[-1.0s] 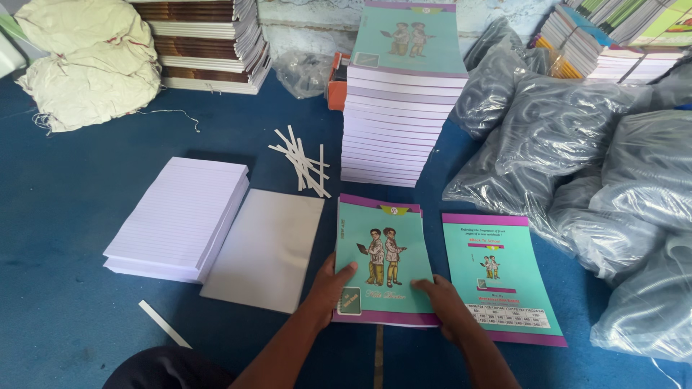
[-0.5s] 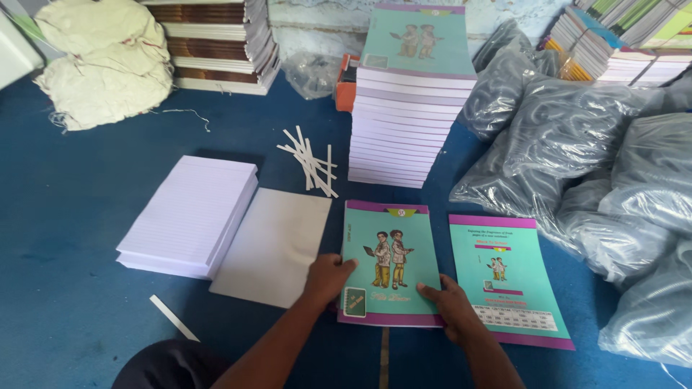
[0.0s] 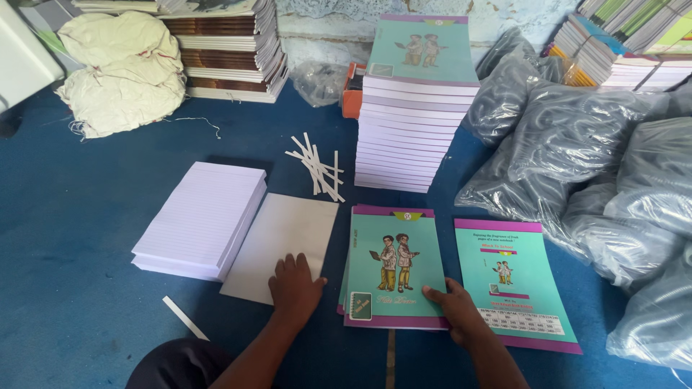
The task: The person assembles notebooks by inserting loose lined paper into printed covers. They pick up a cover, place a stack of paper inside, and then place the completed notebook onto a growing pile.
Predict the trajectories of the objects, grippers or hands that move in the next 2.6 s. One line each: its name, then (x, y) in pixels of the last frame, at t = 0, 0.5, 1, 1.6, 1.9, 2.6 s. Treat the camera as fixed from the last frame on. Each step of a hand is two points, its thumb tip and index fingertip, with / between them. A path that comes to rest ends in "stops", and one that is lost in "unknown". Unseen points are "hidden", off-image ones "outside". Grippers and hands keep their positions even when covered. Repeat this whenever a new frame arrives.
clear plastic sheet: (282, 250) (282, 253) (285, 253) (365, 252) (375, 260) (383, 264)
left hand: (323, 280)/(300, 258) (301, 264)/(296, 271) (311, 255)/(304, 262) (395, 264)/(383, 259) (419, 267)/(403, 274) (391, 293)/(380, 267)

